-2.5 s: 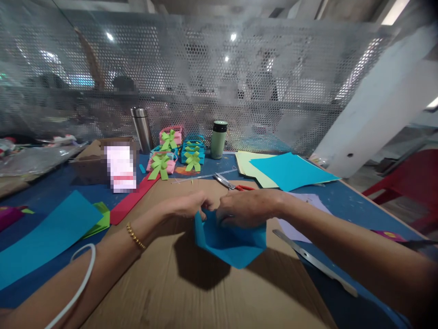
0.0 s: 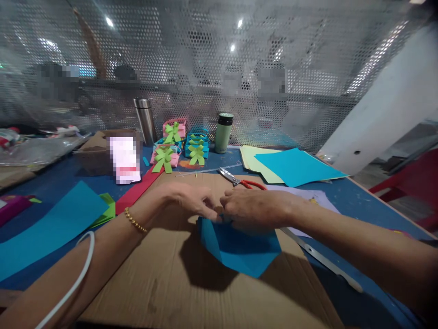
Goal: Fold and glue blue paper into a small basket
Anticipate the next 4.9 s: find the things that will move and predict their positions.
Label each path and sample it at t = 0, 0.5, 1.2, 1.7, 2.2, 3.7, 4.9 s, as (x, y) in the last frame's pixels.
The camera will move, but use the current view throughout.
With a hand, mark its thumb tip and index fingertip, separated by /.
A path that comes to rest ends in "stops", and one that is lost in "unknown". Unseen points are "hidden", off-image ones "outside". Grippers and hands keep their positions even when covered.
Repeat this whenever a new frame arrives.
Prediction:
creased blue paper sheet: (240, 248) (237, 244) (236, 236) (234, 230) (235, 250) (239, 267) (233, 274)
left hand: (217, 222)/(204, 219) (215, 216)/(220, 215) (212, 223)/(212, 218) (212, 223)/(212, 217) (224, 215)/(215, 215) (219, 225)/(216, 223) (218, 229)/(225, 232)
right hand: (233, 221)/(231, 225) (236, 226)/(232, 225) (237, 212)/(232, 215) (234, 219)/(228, 219) (235, 201)/(228, 202) (246, 218)/(233, 217) (236, 222)/(233, 221)

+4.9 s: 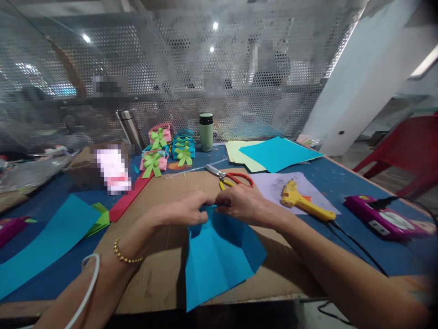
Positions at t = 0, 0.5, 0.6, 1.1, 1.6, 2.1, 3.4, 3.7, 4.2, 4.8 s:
creased blue paper sheet: (220, 254) (222, 253) (219, 253) (202, 240) (215, 258) (221, 272) (222, 242) (221, 243) (218, 251) (222, 253)
left hand: (203, 217)/(210, 219) (212, 213)/(201, 216) (212, 212)/(200, 215) (208, 202)/(192, 203) (211, 216)/(195, 212) (217, 227)/(202, 223) (208, 210)/(196, 213) (207, 210)/(207, 218) (209, 216)/(205, 219) (207, 213)/(196, 213)
right hand: (220, 210)/(218, 210) (223, 209)/(224, 213) (222, 209)/(225, 214) (221, 193)/(218, 199) (221, 212)/(223, 213) (212, 229)/(221, 220) (221, 211)/(220, 211) (223, 210)/(221, 211) (226, 210)/(218, 212) (226, 213)/(224, 216)

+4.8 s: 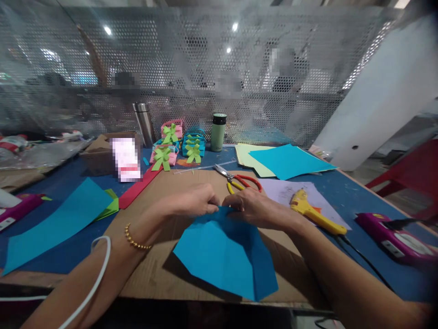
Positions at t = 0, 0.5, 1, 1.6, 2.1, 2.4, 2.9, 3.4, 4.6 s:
creased blue paper sheet: (227, 252) (228, 253) (235, 258) (234, 257) (240, 248) (233, 242) (229, 244) (227, 244) (239, 259)
right hand: (234, 214)/(231, 217) (235, 215)/(232, 217) (230, 213)/(237, 221) (228, 213)/(233, 220) (231, 205)/(233, 214) (233, 211)/(235, 210) (236, 214)/(234, 216) (235, 214)/(233, 218) (228, 215)/(227, 220)

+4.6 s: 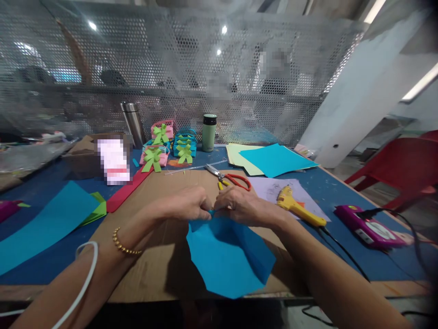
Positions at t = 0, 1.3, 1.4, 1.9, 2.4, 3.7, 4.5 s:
creased blue paper sheet: (229, 254) (214, 257) (216, 259) (214, 252) (220, 251) (218, 249) (214, 259)
left hand: (207, 217)/(195, 212) (213, 217)/(198, 212) (213, 218)/(199, 213) (211, 215)/(198, 210) (213, 214)/(195, 210) (193, 216)/(188, 216) (212, 217)/(204, 222)
right hand: (218, 213)/(218, 218) (218, 219)/(225, 221) (219, 220)/(226, 223) (222, 216)/(231, 219) (227, 214)/(234, 220) (227, 215)/(234, 218) (223, 218)/(226, 223)

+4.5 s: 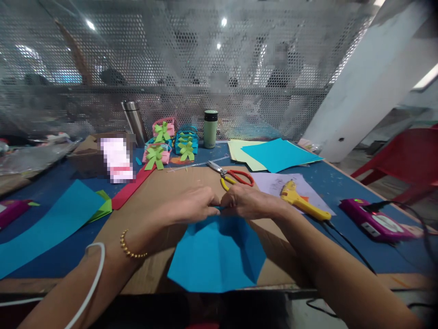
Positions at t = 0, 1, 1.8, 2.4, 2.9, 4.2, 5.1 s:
creased blue paper sheet: (218, 253) (214, 246) (215, 249) (221, 248) (217, 235) (228, 242) (225, 235)
left hand: (216, 212)/(208, 218) (207, 213)/(198, 207) (205, 212)/(196, 208) (215, 207)/(208, 214) (209, 204)/(205, 210) (212, 211)/(205, 214) (205, 209)/(200, 211)
right hand: (226, 214)/(230, 218) (226, 209)/(228, 210) (221, 213)/(226, 212) (222, 210)/(230, 213) (228, 206)/(235, 207) (222, 211)/(228, 213) (228, 205)/(233, 209)

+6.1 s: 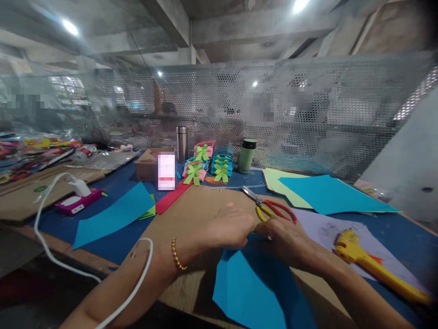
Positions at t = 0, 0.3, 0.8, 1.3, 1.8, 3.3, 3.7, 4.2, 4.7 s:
creased blue paper sheet: (259, 285) (259, 283) (257, 287) (256, 246) (244, 263) (244, 286) (243, 287) (254, 283) (267, 288)
left hand: (244, 239)/(241, 240) (241, 236)/(236, 238) (248, 240)/(241, 242) (242, 217)/(232, 216) (238, 232)/(231, 225) (240, 242)/(236, 242) (241, 244)/(235, 243) (256, 229)/(235, 232) (245, 238)/(235, 235)
right hand: (259, 241)/(266, 246) (264, 241)/(273, 246) (261, 245)/(269, 250) (270, 196)/(268, 210) (262, 229)/(262, 232) (260, 244)/(262, 249) (261, 245)/(260, 250) (267, 243)/(271, 253) (266, 243)/(275, 253)

